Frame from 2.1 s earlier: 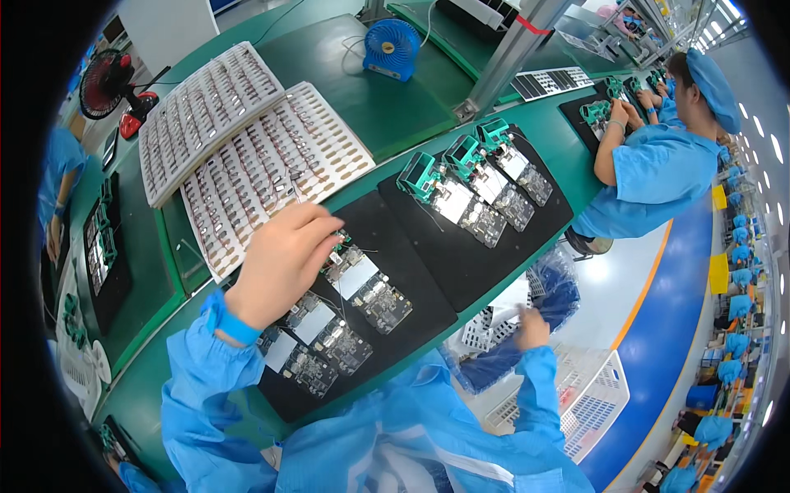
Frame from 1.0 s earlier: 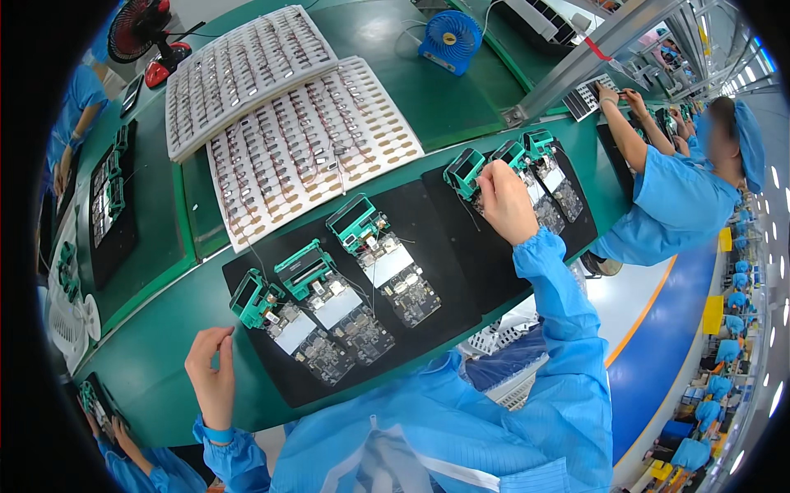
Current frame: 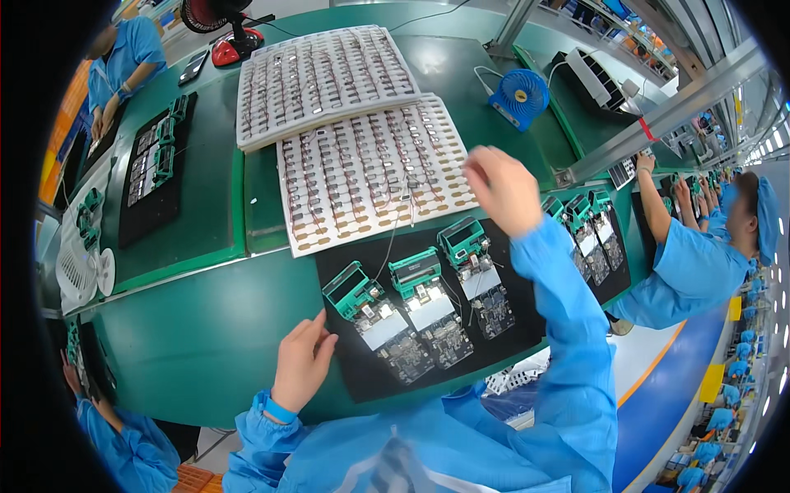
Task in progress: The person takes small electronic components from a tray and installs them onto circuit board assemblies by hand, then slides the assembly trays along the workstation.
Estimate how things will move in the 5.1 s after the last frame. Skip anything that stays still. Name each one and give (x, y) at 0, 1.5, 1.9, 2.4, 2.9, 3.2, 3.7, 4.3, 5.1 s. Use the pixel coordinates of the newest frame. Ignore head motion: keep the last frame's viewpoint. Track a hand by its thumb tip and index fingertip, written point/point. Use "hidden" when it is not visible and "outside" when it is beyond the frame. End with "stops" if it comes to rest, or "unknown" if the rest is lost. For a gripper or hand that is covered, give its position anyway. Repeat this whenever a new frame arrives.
bunch of small wired components: (464, 166) (440, 208) (415, 305) (403, 274) (406, 275) (413, 278) (415, 279) (367, 325) (363, 306)
left hand: (331, 342)/(329, 314) (401, 264)/(399, 224) (401, 307)/(403, 300) (389, 268)/(392, 262) (391, 274)/(393, 267) (386, 291)/(402, 269) (369, 311)/(389, 283) (354, 328)/(356, 319) (349, 316)/(354, 296)
right hand: (468, 172)/(471, 167) (455, 209)/(447, 207) (426, 315)/(426, 310) (417, 283)/(421, 280) (418, 284)/(423, 282) (422, 286)/(425, 281) (424, 286)/(425, 284) (374, 329)/(376, 327) (379, 316)/(380, 310)

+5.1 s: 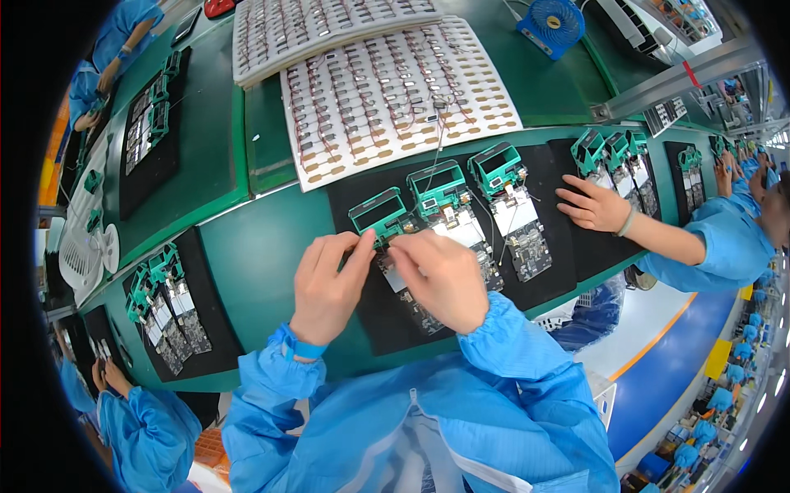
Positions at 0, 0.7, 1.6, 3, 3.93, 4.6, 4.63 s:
bunch of small wired components: (380, 244) (377, 236) (389, 232) (395, 228) hidden (413, 196) (413, 196)
left hand: (364, 256)/(370, 234) (359, 249)/(370, 236) (365, 250)/(370, 233) (348, 254)/(367, 230) (364, 251)/(363, 244) (137, 346)/(135, 342) (136, 341)/(135, 336)
right hand: (399, 255)/(400, 249) (497, 176)/(504, 178) (428, 204)/(437, 204) (431, 206)/(436, 202) (407, 254)/(410, 247) (559, 304)/(560, 304) (565, 300)/(566, 301)

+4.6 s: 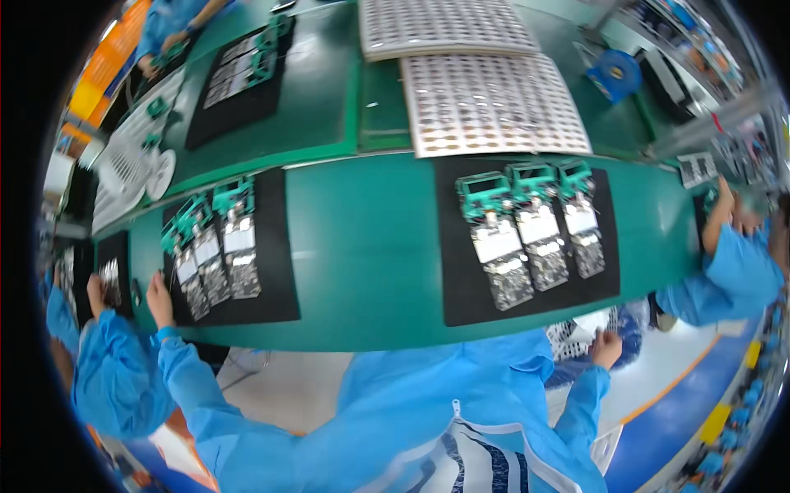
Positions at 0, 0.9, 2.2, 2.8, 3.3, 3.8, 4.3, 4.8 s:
black tray with three circuit boards: (227, 250) (502, 252) (526, 241) stops
bunch of small wired components: hidden (566, 125) (578, 133) (569, 225) (565, 222) (575, 232) (566, 214) (577, 221)
left hand: (156, 274)/(156, 270) (390, 258)/(377, 230) (443, 166)/(458, 138) (567, 204)/(566, 199) (565, 200)/(569, 195) (559, 209)/(572, 199) (548, 207)/(574, 196) (540, 210)/(573, 194)
right hand: (599, 333)/(599, 335) (569, 123)/(570, 125) (584, 139)/(577, 141) (576, 231)/(569, 234) (569, 230)/(564, 236) (584, 235)/(580, 237) (574, 227)/(576, 221) (580, 236)/(582, 230)

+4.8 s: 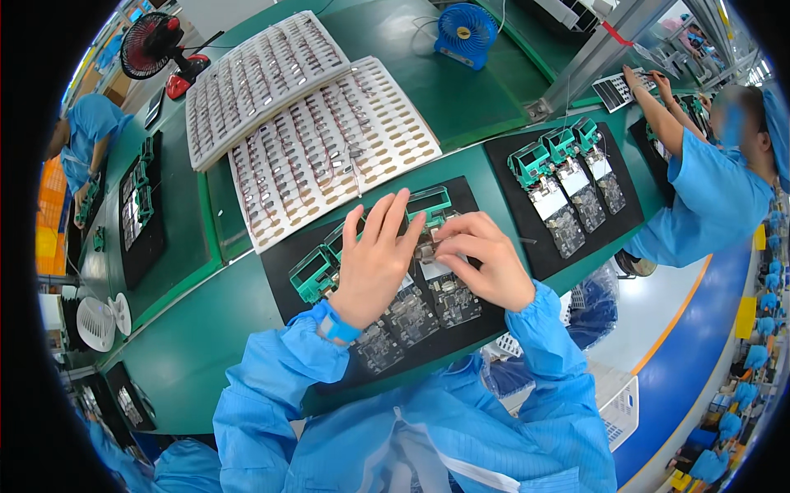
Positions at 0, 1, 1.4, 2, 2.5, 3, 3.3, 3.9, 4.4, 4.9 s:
bunch of small wired components: (432, 246) (361, 265) (361, 265) (371, 265) (344, 304) (324, 291) (329, 291) stops
left hand: (391, 247)/(420, 216) (347, 267)/(346, 260) (345, 262)/(343, 256) (345, 285)/(351, 255) (338, 312)/(337, 290) (311, 297)/(308, 287) (319, 305)/(318, 288) (306, 301)/(312, 288) (303, 305)/(310, 294) (311, 277)/(309, 272)
right hand: (442, 262)/(441, 255) (373, 269)/(376, 267) (373, 270)/(377, 268) (379, 274)/(381, 262) (349, 298)/(349, 289) (332, 297)/(335, 294) (342, 295)/(343, 291) (428, 214)/(436, 216) (356, 264)/(359, 263) (424, 215)/(431, 215)

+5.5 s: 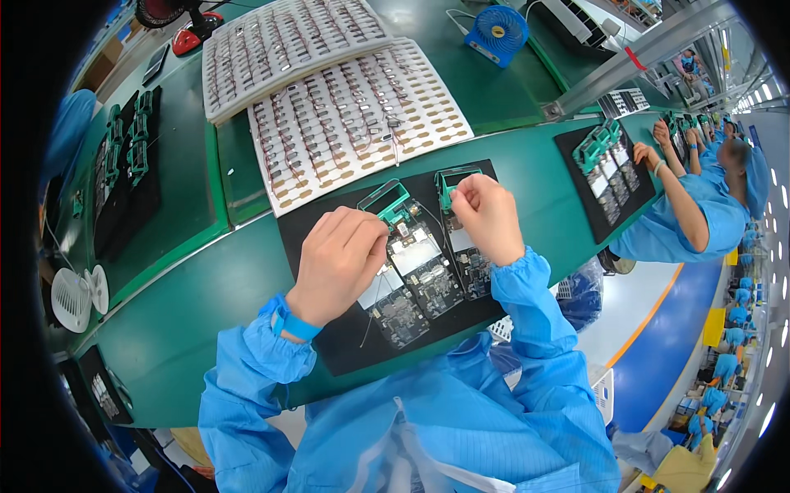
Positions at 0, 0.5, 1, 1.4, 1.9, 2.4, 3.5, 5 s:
black tray with three circuit boards: (405, 261) (405, 261) (405, 261) (405, 261) (449, 251) (557, 219) (574, 196) (574, 196)
black tray with three circuit boards: (114, 160) (114, 160) (114, 160) (99, 185) (121, 175) (114, 182) (164, 244) (376, 275)
left hand: (375, 240)/(381, 234) (420, 257)/(424, 249) (203, 299)/(204, 288) (113, 244)/(112, 243) (108, 235)/(108, 252) (111, 234)/(112, 239) (107, 324)/(111, 300) (277, 329)/(272, 323)
right hand: (453, 197)/(461, 199) (434, 266)/(438, 260) (540, 320)/(547, 318) (547, 251)/(548, 244) (555, 229)/(554, 236) (643, 178)/(640, 178) (209, 242)/(205, 229) (400, 144)/(409, 140)

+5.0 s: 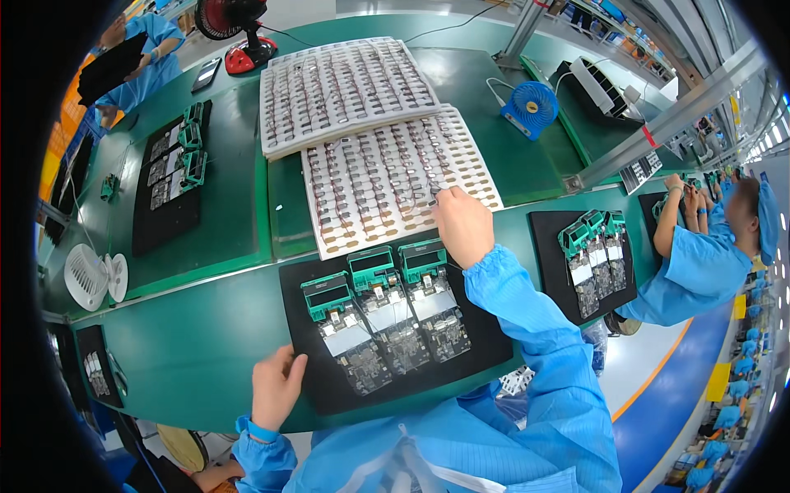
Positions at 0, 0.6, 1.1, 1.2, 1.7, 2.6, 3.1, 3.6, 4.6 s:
bunch of small wired components: (436, 200) (443, 279) (416, 288) (415, 285) (412, 277) (415, 273) (408, 292) (435, 261) (388, 306)
left hand: (300, 360)/(295, 353) (413, 297)/(414, 265) (405, 286)/(405, 274) (405, 284)/(407, 274) (401, 273)/(403, 266) (392, 285)/(407, 264) (393, 301)/(406, 276) (396, 287)/(404, 270) (379, 314)/(383, 299)
right hand: (434, 210)/(442, 206) (455, 279)/(449, 277) (425, 297)/(427, 292) (425, 295)/(427, 289) (424, 288)/(424, 281) (425, 281)/(425, 272) (420, 293)/(420, 287) (435, 270)/(433, 268) (396, 310)/(394, 306)

